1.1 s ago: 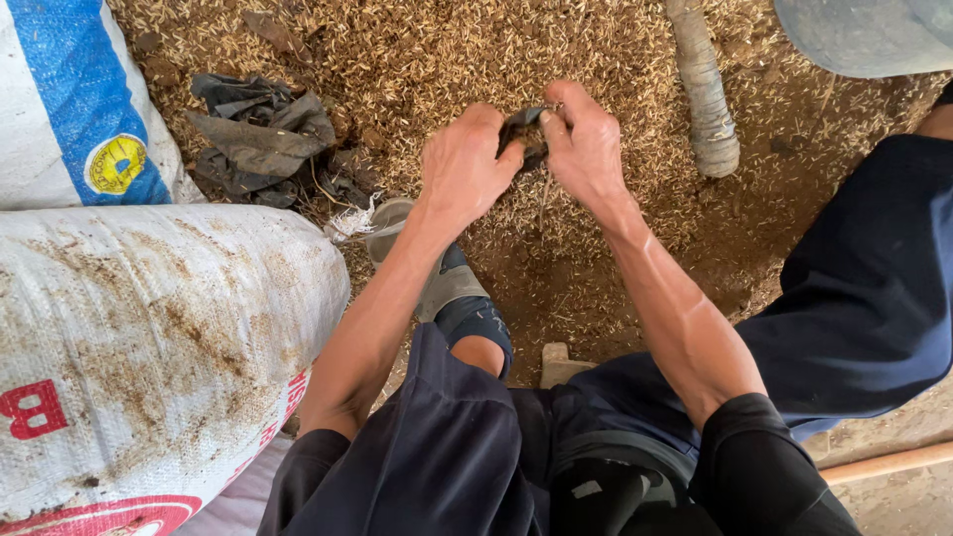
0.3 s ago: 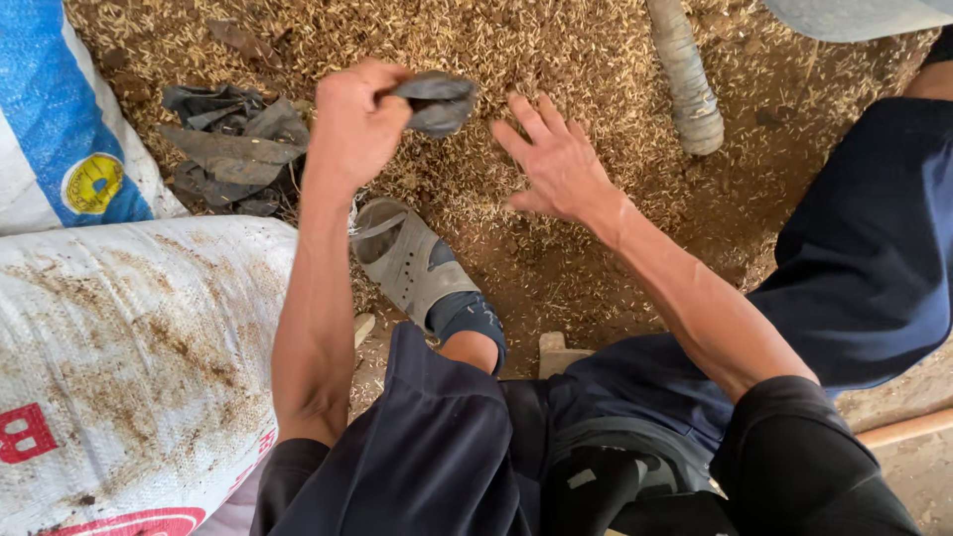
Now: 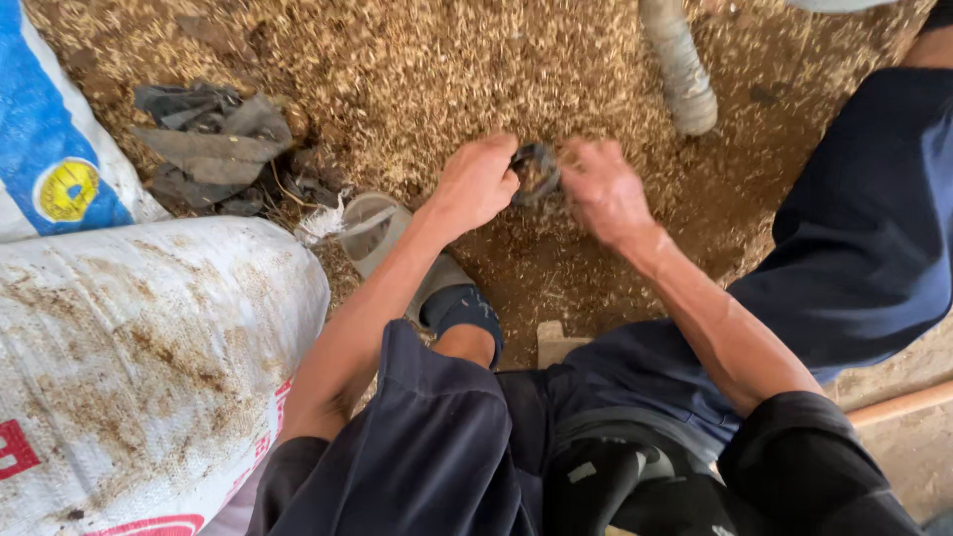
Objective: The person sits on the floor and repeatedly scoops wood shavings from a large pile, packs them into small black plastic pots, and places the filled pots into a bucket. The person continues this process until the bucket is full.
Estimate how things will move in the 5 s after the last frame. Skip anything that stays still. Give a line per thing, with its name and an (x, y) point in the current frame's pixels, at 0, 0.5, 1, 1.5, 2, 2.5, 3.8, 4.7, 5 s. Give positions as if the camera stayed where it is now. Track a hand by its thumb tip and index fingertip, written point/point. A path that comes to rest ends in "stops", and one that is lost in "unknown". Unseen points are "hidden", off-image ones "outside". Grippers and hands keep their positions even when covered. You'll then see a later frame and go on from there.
small black plastic pot: (535, 173) (560, 167) (550, 180) (560, 163) (558, 151) (560, 161) stops
left hand: (504, 169)/(509, 159) (533, 156)/(528, 157) (521, 163)/(527, 162) (529, 165)/(525, 164) (536, 145)/(531, 143) (533, 155)/(535, 150) (522, 171)/(523, 160) (540, 149)/(530, 150) (541, 159)/(520, 167)
right hand: (581, 173)/(561, 159) (666, 172)/(639, 159) (595, 197)/(599, 161) (580, 166)/(571, 149) (580, 134)/(561, 125) (569, 152)/(563, 128) (568, 157)/(571, 131) (596, 149)/(609, 105) (616, 170)/(614, 142)

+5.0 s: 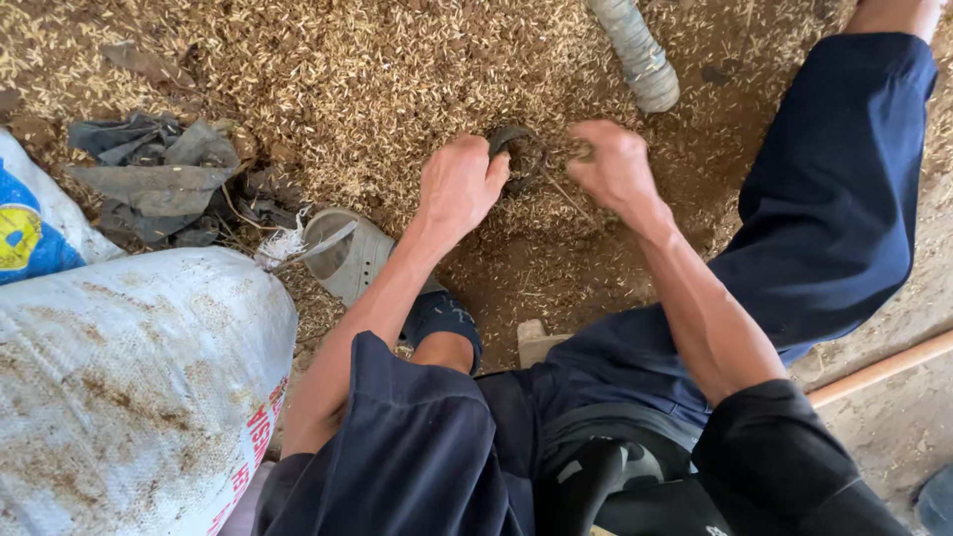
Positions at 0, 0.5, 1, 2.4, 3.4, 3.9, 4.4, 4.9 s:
small black plastic pot: (515, 156) (510, 155) (519, 144) (516, 142) (525, 141) (533, 146) (529, 137) (522, 153)
left hand: (500, 157)/(480, 167) (488, 167)/(479, 170) (490, 151)/(492, 152) (495, 156)/(489, 156) (496, 152)/(494, 150) (495, 147)/(509, 141) (497, 139)/(492, 141) (503, 162)/(482, 179)
right hand: (577, 161)/(572, 133) (563, 165)/(544, 143) (525, 140)/(517, 120) (532, 144)/(521, 126) (545, 129)/(537, 121) (530, 146)/(528, 121) (544, 126)/(536, 108) (589, 213)/(571, 162)

